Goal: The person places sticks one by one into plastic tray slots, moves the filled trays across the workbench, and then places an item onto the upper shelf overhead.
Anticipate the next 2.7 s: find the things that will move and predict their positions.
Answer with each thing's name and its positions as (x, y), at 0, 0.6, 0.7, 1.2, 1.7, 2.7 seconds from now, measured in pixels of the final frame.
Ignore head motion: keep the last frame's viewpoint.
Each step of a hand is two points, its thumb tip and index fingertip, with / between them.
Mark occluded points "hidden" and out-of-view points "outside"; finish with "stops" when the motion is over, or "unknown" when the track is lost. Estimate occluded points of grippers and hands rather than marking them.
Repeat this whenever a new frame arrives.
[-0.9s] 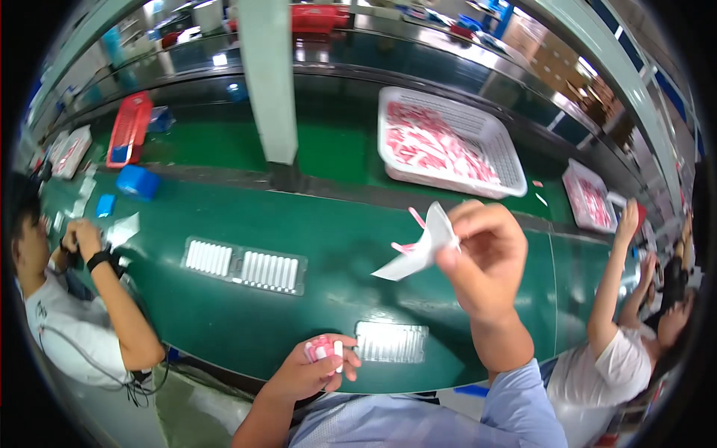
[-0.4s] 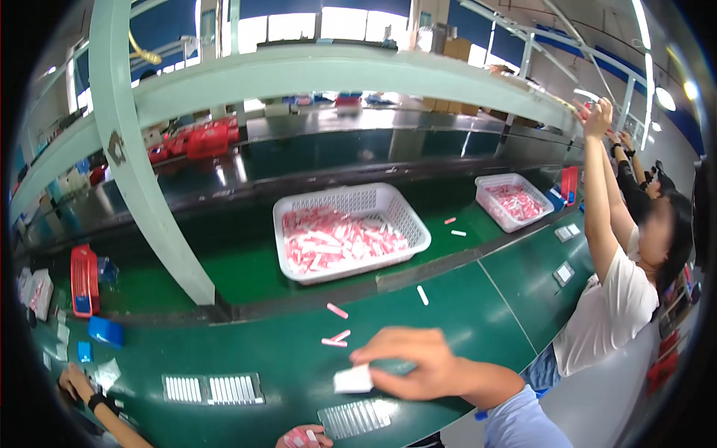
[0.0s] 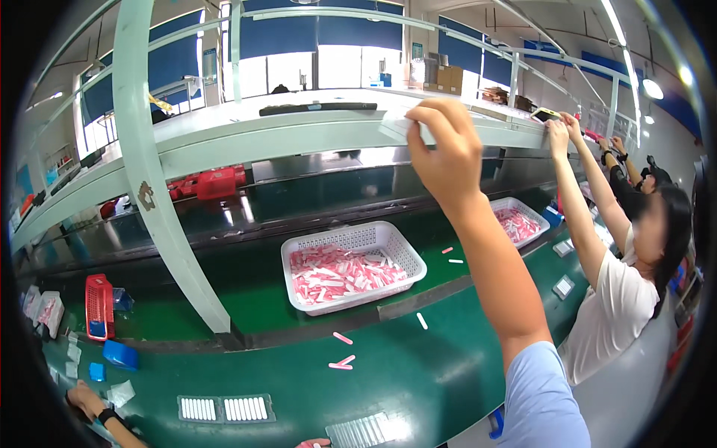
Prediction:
small white paper sheet: (401, 125) (354, 117) (356, 127) (392, 106) (383, 116) hidden
right hand: (419, 122)/(417, 116) (381, 119)/(378, 117) (382, 126)/(378, 123) (413, 97)/(409, 96) (403, 120)/(395, 113) (373, 119)/(371, 112)

